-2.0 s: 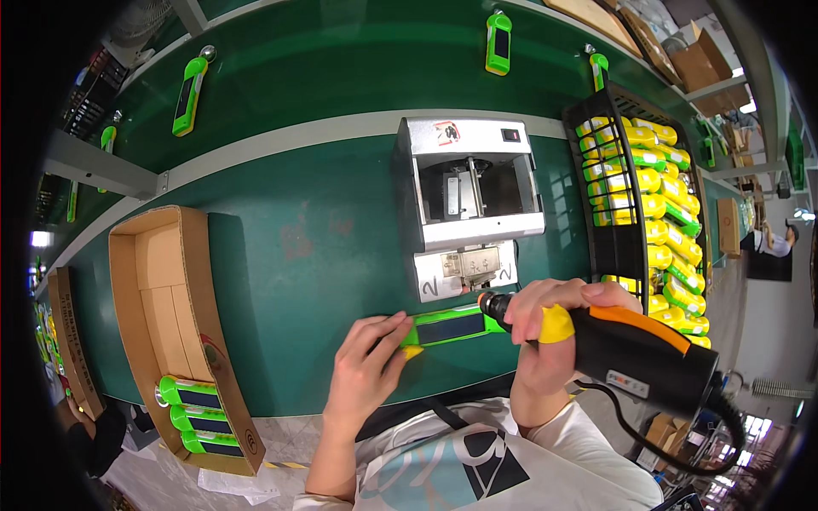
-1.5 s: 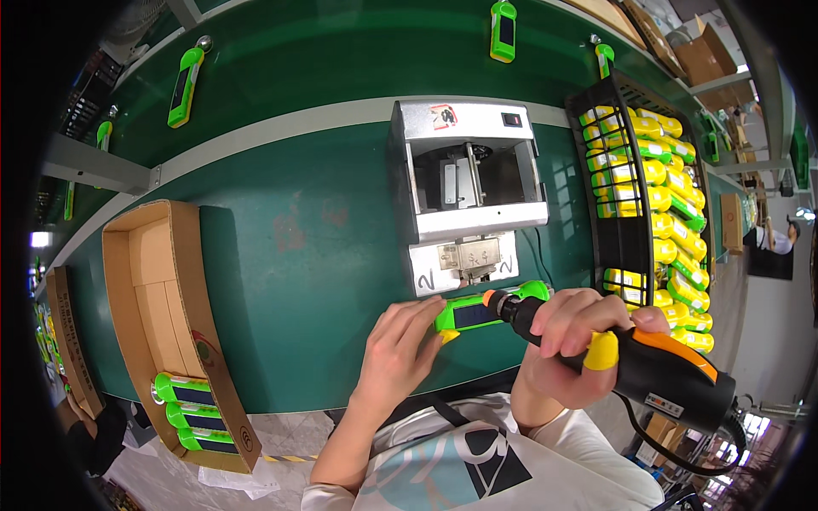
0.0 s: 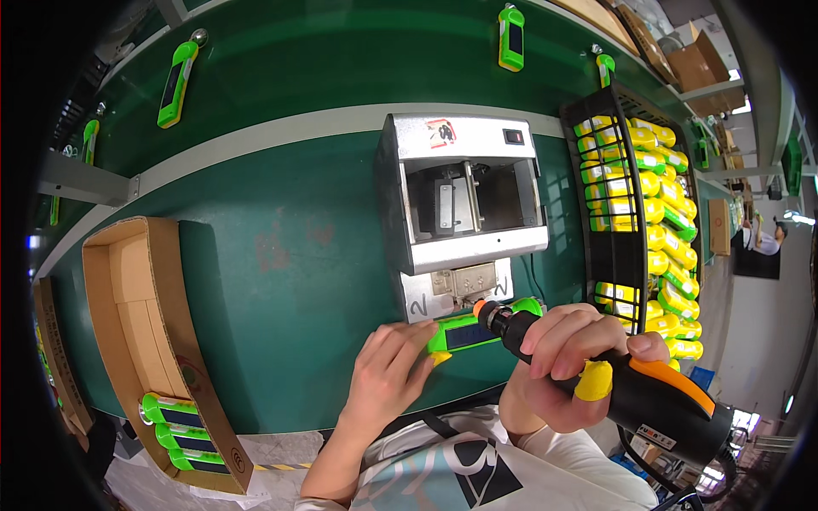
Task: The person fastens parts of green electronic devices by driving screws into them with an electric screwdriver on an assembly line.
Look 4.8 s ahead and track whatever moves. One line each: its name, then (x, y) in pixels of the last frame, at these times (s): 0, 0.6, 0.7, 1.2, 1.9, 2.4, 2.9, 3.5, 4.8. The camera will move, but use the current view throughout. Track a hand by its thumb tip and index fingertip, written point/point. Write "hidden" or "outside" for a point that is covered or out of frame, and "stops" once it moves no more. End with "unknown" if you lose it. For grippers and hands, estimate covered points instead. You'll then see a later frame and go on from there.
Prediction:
black and orange electric screwdriver: (620, 382) (608, 396) (612, 388) (580, 382) (572, 376) (560, 380) (540, 384) (641, 394) (614, 386)
green and yellow solar flashlight: (476, 330) (472, 333) (468, 331) (480, 321) (482, 320) (480, 320) (447, 332) (488, 325) (488, 322)
left hand: (425, 360)/(431, 330) (425, 359)/(433, 326) (427, 357)/(433, 324) (436, 351)/(436, 317) (437, 353)/(436, 320) (441, 354)/(435, 320) (445, 348)/(429, 315) (441, 353)/(432, 317) (440, 354)/(439, 321)
right hand: (589, 399)/(642, 346) (548, 386)/(607, 343) (544, 366)/(599, 335) (513, 393)/(555, 328) (513, 367)/(554, 326) (483, 375)/(540, 332) (469, 372)/(516, 338) (589, 368)/(660, 347) (550, 369)/(590, 332)

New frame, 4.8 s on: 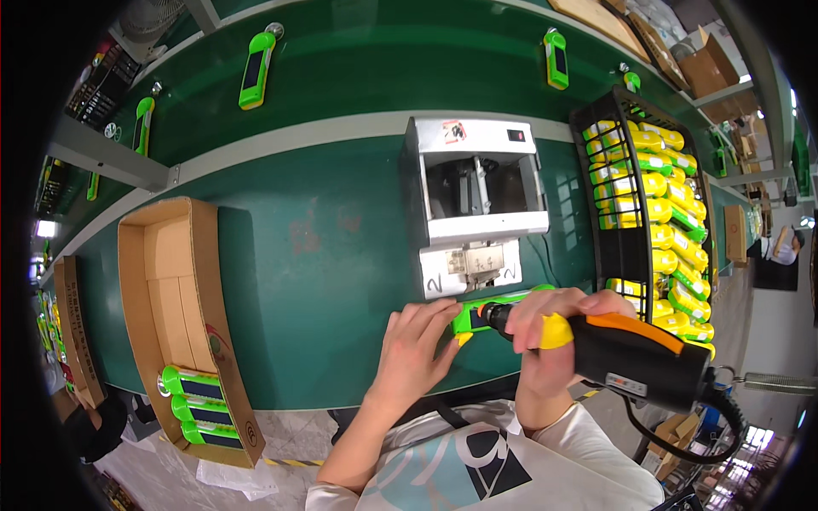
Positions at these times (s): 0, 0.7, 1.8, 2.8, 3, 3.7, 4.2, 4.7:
black and orange electric screwdriver: (607, 350) (573, 376) (515, 358) (668, 378) (658, 371) (669, 335) (647, 324) (614, 342)
green and yellow solar flashlight: (498, 307) (504, 310) (515, 306) (566, 3) outside (467, 34) stops
green and yellow solar flashlight: (256, 70) (256, 70) (256, 70) (256, 70) (256, 70) (255, 108) (455, 369) (458, 337)
left hand: (454, 339)/(453, 306) (448, 342)/(458, 308) (450, 334)/(455, 301) (469, 63)/(467, 19) (433, 34)/(424, 13) (249, 167)/(215, 128) (405, 389)/(418, 347) (414, 361)/(427, 327)
right hand: (545, 331)/(583, 301) (509, 366)/(554, 334) (462, 339)/(491, 327) (640, 383)/(660, 349) (615, 366)/(647, 334) (666, 348)/(681, 283) (652, 337)/(665, 263) (599, 347)/(634, 288)

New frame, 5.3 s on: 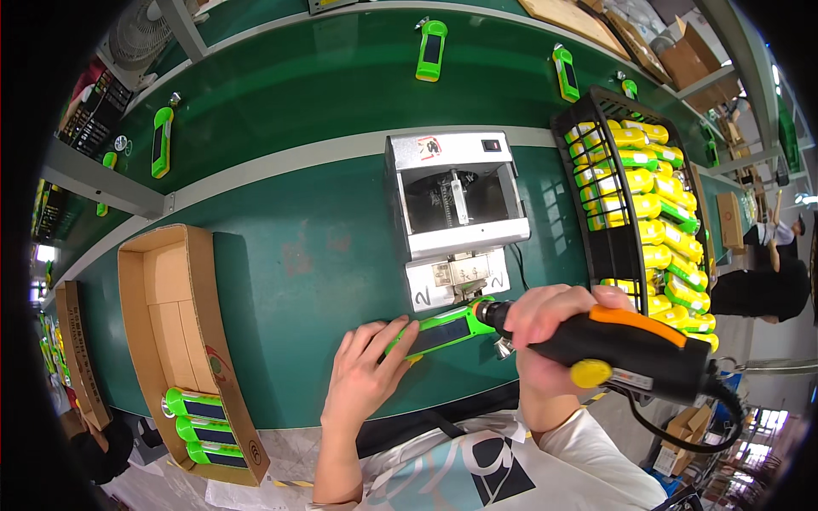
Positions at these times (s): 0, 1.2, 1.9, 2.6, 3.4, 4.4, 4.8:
black and orange electric screwdriver: (601, 342) (596, 331) (598, 329) (566, 344) (620, 368) (587, 344) (586, 355)
left hand: (404, 364)/(414, 326) (401, 362)/(415, 327) (427, 353)/(443, 319) stops
right hand: (592, 385)/(605, 284) (565, 342)/(549, 263) (582, 342)/(563, 259) (505, 373)/(534, 297) (632, 416)/(640, 314) (540, 373)/(551, 272) (566, 384)/(572, 286)

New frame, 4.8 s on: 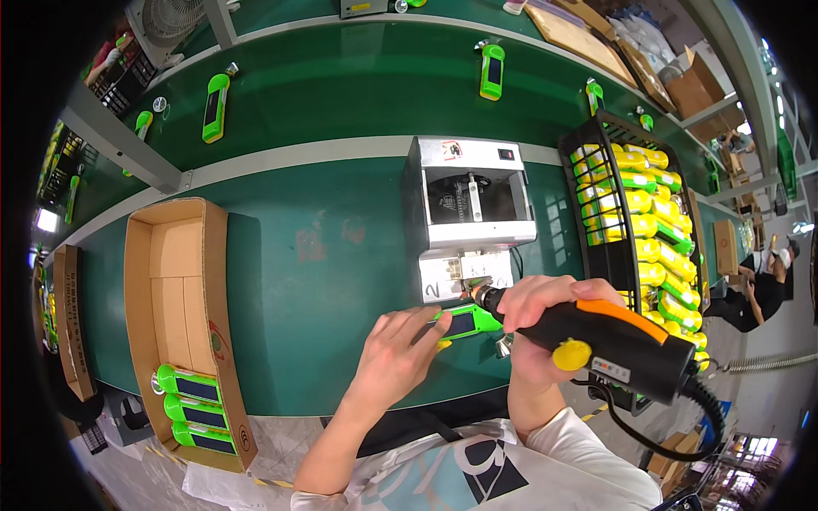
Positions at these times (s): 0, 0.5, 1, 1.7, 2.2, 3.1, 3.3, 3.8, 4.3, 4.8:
black and orange electric screwdriver: (588, 337) (620, 309) (607, 314) (602, 329) (595, 338) (593, 329) (592, 329) (594, 331) stops
left hand: (434, 347)/(449, 317) (430, 350)/(448, 318) (432, 347)/(449, 319) (428, 346)/(449, 317) (426, 347)/(448, 317) (429, 347)/(446, 316) (424, 346)/(453, 320) (430, 348)/(470, 327) stops
right hand: (571, 362)/(575, 277) (657, 348)/(634, 261) (615, 360)/(605, 259) (593, 341)/(580, 278) (587, 349)/(569, 294) (586, 342)/(570, 286) (582, 340)/(567, 286) (587, 349)/(572, 287) (595, 364)/(583, 292) (593, 367)/(580, 294)

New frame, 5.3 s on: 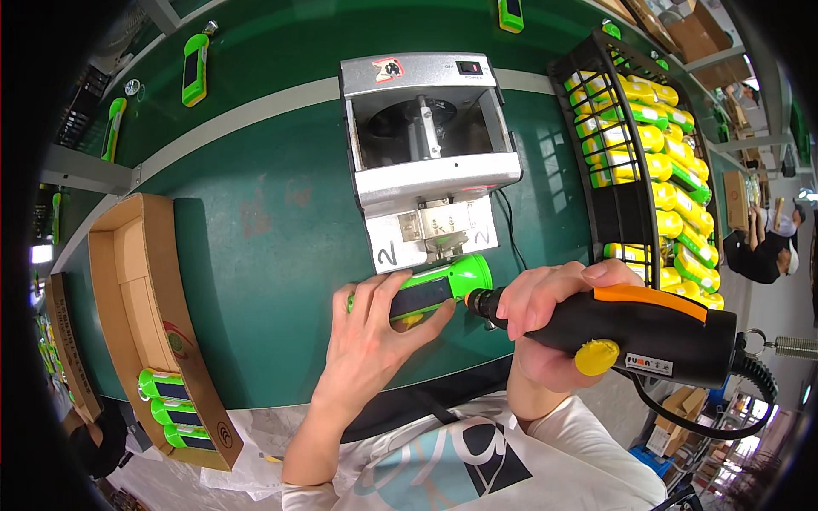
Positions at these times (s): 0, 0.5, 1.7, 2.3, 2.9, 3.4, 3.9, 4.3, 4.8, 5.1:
black and orange electric screwdriver: (611, 327) (611, 330) (572, 372) (614, 389) (631, 315) (606, 340) (573, 331) (548, 318) (555, 322) (542, 320)
green and yellow solar flashlight: (423, 293) (425, 292) (430, 288) (429, 286) (427, 292) (414, 299) (452, 292) (454, 291) stops
left hand: (402, 325)/(449, 304) (407, 326)/(450, 305) (407, 316)/(426, 274) (401, 318)/(425, 275) (404, 319)/(426, 284) (359, 338)/(362, 303) (405, 326)/(401, 281) (410, 327)/(404, 282) stops
right hand: (603, 373)/(591, 261) (601, 388)/(597, 270) (525, 391)/(541, 311) (600, 420)/(624, 324) (631, 399)/(646, 237) (552, 388)/(570, 235) (519, 375)/(549, 265) (500, 376)/(528, 260) (474, 396)/(545, 259) (468, 389)/(514, 263)

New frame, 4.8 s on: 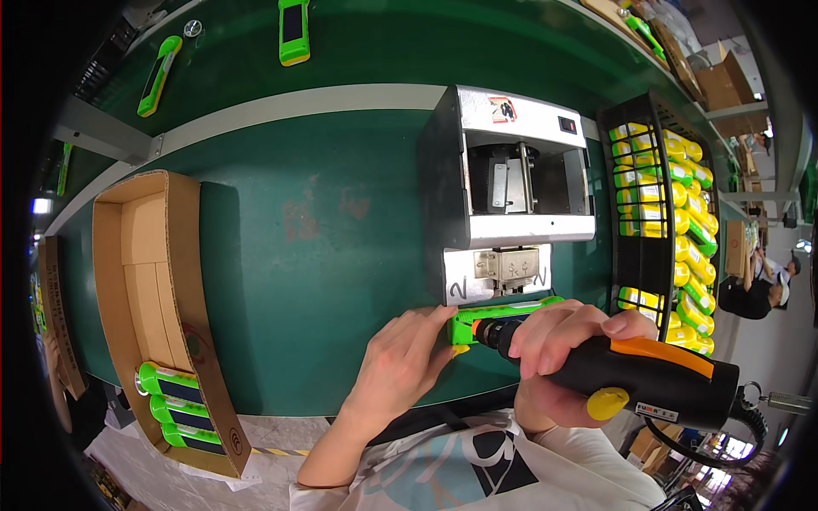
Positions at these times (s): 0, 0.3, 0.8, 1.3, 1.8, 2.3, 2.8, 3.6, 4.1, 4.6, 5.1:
black and orange electric screwdriver: (620, 369) (611, 367) (587, 377) (563, 389) (674, 375) (666, 368) (660, 370) (612, 400) (573, 408) (555, 389) (588, 342)
green and yellow solar flashlight: (502, 318) (502, 319) (484, 317) (461, 334) (504, 324) (497, 325) (502, 321) (521, 314) (521, 310) (533, 309) (477, 312)
left hand: (447, 348)/(455, 308) (449, 348)/(454, 307) (451, 348)/(453, 308) (450, 347)/(453, 303) (448, 348)/(457, 319) (446, 350)/(454, 322) (449, 347)/(457, 318) (457, 342)/(469, 312) (460, 341)/(472, 311) (464, 337)/(471, 311) (459, 330)/(471, 308)
right hand: (544, 424)/(619, 320) (538, 418)/(598, 321) (514, 418)/(563, 335) (480, 408)/(522, 342) (690, 420)/(712, 324) (624, 417)/(684, 326) (652, 397)/(654, 292) (611, 411)/(598, 346) (513, 422)/(547, 366) (489, 400)/(521, 356) (516, 345)/(557, 304)

